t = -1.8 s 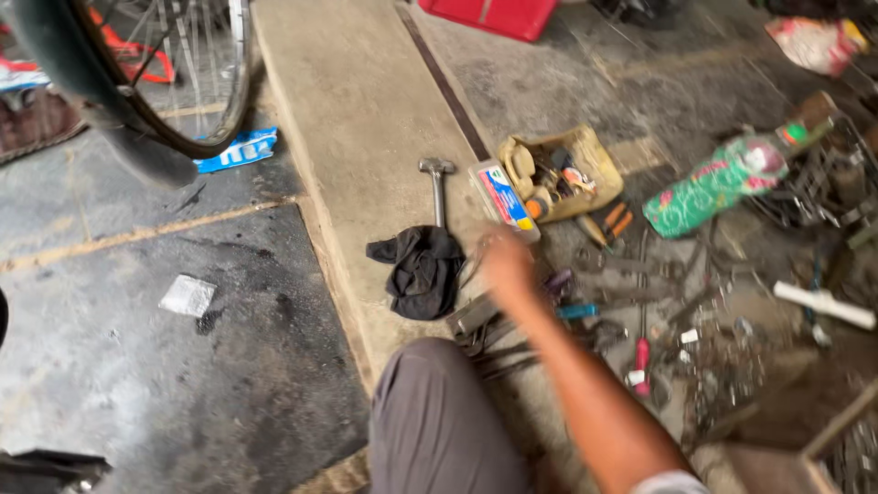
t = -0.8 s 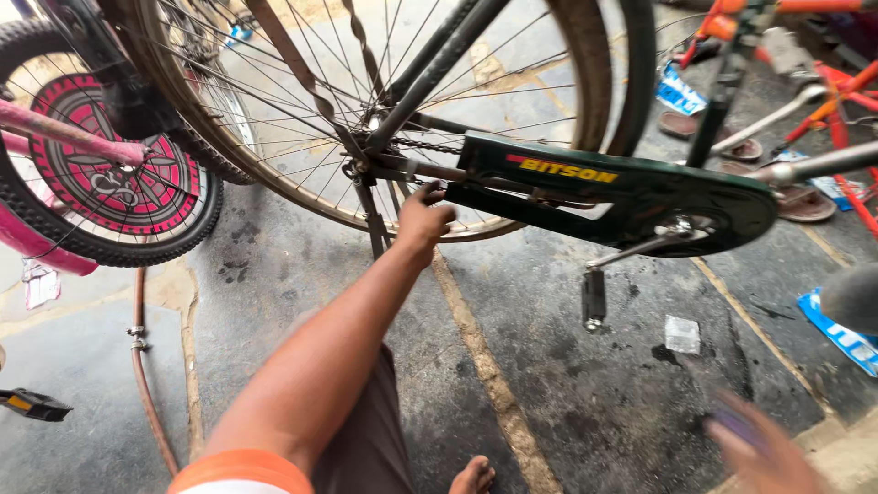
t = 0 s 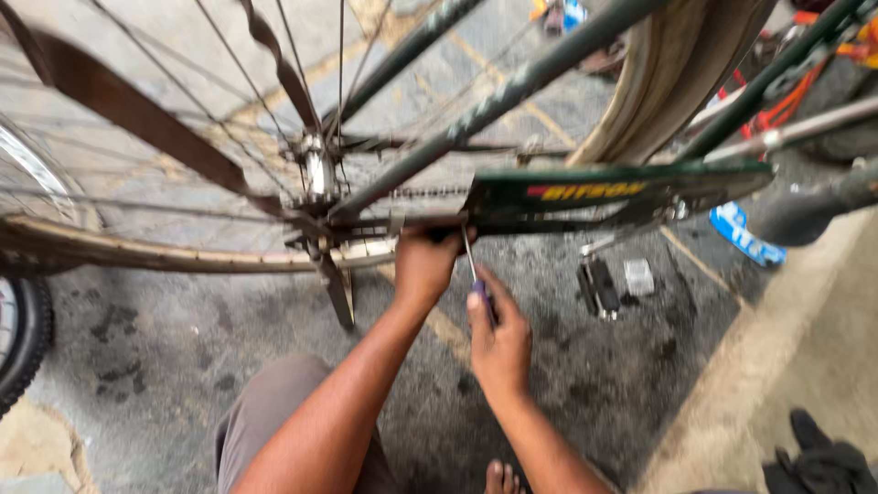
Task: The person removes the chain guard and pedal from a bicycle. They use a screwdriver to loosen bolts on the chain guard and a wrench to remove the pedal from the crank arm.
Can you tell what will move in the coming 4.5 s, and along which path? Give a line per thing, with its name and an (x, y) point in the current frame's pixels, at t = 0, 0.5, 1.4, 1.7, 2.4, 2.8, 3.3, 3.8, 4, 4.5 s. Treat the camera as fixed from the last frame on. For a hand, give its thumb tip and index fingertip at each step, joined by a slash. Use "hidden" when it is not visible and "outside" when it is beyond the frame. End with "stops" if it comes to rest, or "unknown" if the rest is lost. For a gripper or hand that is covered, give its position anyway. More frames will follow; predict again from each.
purple-handled screwdriver: (479, 283) (467, 268) (479, 281) (474, 288) (476, 243) (474, 263) (476, 291) (490, 280) (482, 292) (479, 281)
left hand: (468, 231)/(463, 224) (465, 224)/(473, 215) (475, 238)/(477, 220) (483, 234)/(478, 223) (476, 236)/(478, 221) (465, 238)/(471, 231) (467, 241)/(480, 222) (484, 238)/(485, 225) (484, 234)/(488, 225) (462, 242)/(465, 201)
right hand: (474, 297)/(481, 267) (478, 281)/(488, 250) (485, 297)/(492, 268) (496, 295)/(485, 270) (482, 284)/(489, 255) (472, 281)/(473, 255) (490, 278)/(486, 258) (483, 290)/(505, 262) (494, 285)/(488, 276) (486, 277)/(488, 261)

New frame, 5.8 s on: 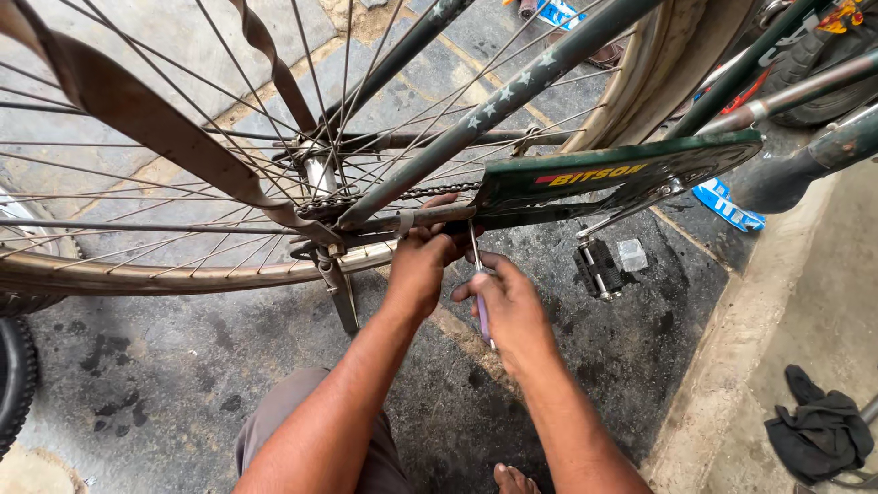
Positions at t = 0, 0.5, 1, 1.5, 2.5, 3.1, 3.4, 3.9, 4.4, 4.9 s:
purple-handled screwdriver: (481, 288) (459, 300) (437, 310) stops
left hand: (453, 246)/(454, 202) (454, 234)/(465, 220) (453, 226)/(459, 228) (454, 225)/(461, 237) (458, 228)/(458, 234) (452, 231)/(456, 242) (452, 232)/(457, 236) (456, 233)/(465, 235) (450, 233)/(461, 233) (448, 233)/(457, 235)
right hand: (476, 274)/(472, 252) (490, 266)/(498, 252) (477, 225)/(469, 227) (471, 220)/(470, 224) (479, 222)/(471, 222) (476, 224)/(481, 224) (478, 224)/(469, 228) stops

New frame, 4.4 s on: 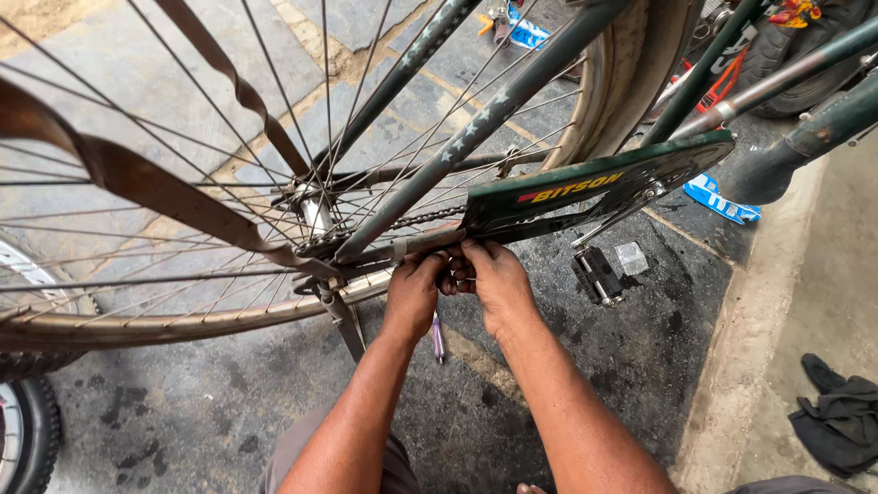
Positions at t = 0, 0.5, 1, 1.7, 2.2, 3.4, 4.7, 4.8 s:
left hand: (442, 255)/(454, 253) (440, 255)/(450, 255) (440, 256)/(449, 254) (441, 253)/(452, 250) (438, 255)/(433, 243) (503, 339)/(503, 343) (540, 398)/(525, 399) (540, 389)/(533, 389)
right hand: (466, 247)/(459, 249) (467, 248)/(461, 252) (468, 252)/(458, 254) (453, 246)/(454, 249) (499, 280)/(499, 275) (525, 351)/(525, 343) (553, 391)/(554, 381) (551, 385)/(552, 380)

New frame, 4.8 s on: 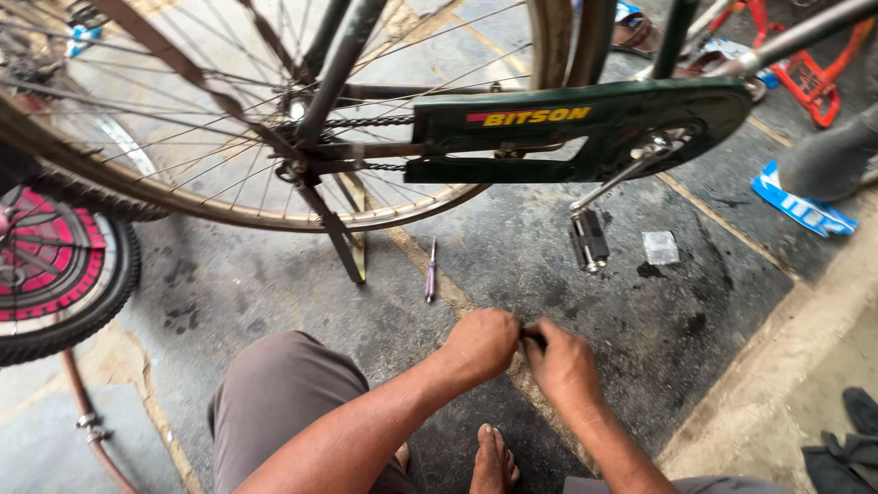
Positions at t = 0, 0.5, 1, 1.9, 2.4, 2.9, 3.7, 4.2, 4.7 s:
purple-handled screwdriver: (431, 272) (431, 272) (431, 272) (431, 272) (431, 272) (431, 272) (502, 328) (534, 331) (534, 331)
green BITSON chain guard: (576, 132) (576, 132) (575, 126) (562, 142) (567, 138) (555, 144) (472, 165) stops
left hand: (512, 339)/(507, 338) (399, 157)/(413, 183) (391, 155)/(419, 170) (405, 187)/(415, 197) (396, 188)/(385, 182) (423, 244)/(422, 245) (503, 337)/(487, 338) (517, 307)/(512, 307) (535, 342)/(531, 340)
right hand: (526, 339)/(530, 336) (550, 359)/(551, 346) (531, 369)/(533, 360) (525, 374)/(527, 362) (560, 229)/(556, 219) (573, 192)/(560, 200) (617, 249)/(631, 233) (664, 244)/(661, 241) (637, 318)/(639, 307)

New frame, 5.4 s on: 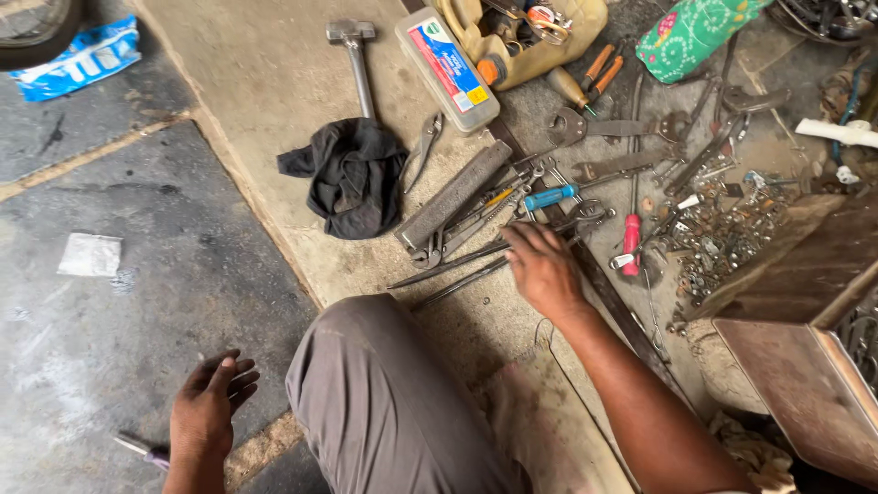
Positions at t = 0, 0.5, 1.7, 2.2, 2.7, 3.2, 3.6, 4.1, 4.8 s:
blue-handled screwdriver: (550, 198) (555, 200) (568, 220) (572, 241) hidden hidden hidden hidden hidden
long black iron tongs: (466, 268) (485, 257) (497, 319) (497, 319) hidden hidden hidden hidden hidden
left hand: (224, 360)/(234, 353) (72, 382)/(74, 382) (407, 293)/(415, 263) (425, 250)/(422, 230) (27, 418)/(37, 400) outside outside outside outside
right hand: (512, 255)/(510, 234) (526, 227)/(539, 191) (508, 244)/(495, 216) (481, 227)/(480, 215) (450, 192)/(448, 165) outside outside outside outside

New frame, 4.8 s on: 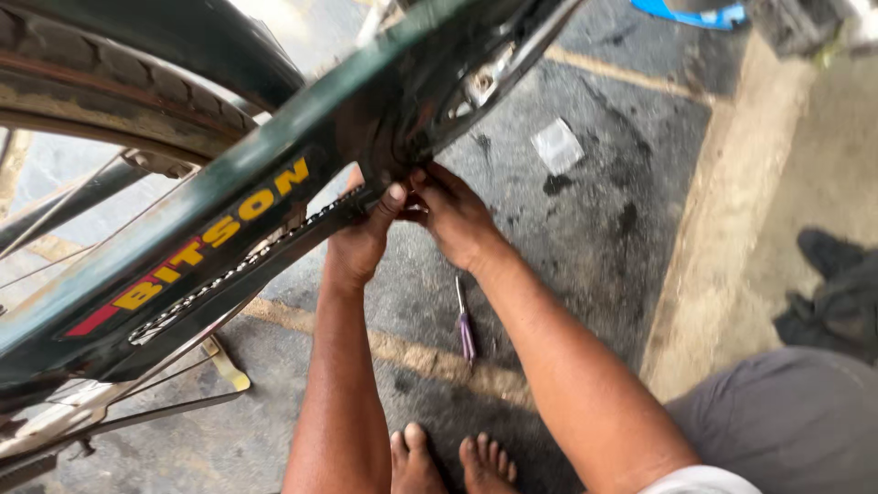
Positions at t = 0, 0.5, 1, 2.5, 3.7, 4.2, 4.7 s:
green BITSON chain guard: (281, 199) (288, 204) (295, 202) (304, 205) (326, 171) (336, 167) (338, 167)
small silver wrench: (463, 217) (490, 237) (490, 237) (490, 237) (490, 237) (490, 237) hidden
left hand: (399, 191)/(397, 162) (393, 185)/(391, 176) (398, 181)/(384, 157) (396, 191)/(382, 170) (368, 129)/(381, 128) (365, 135)/(378, 135) (364, 141)/(376, 139)
right hand: (418, 176)/(406, 165) (396, 185)/(385, 176) (408, 160)/(389, 151) (414, 167)/(405, 157) (441, 154)/(448, 154) (437, 152)/(427, 138) (424, 176)/(416, 173)

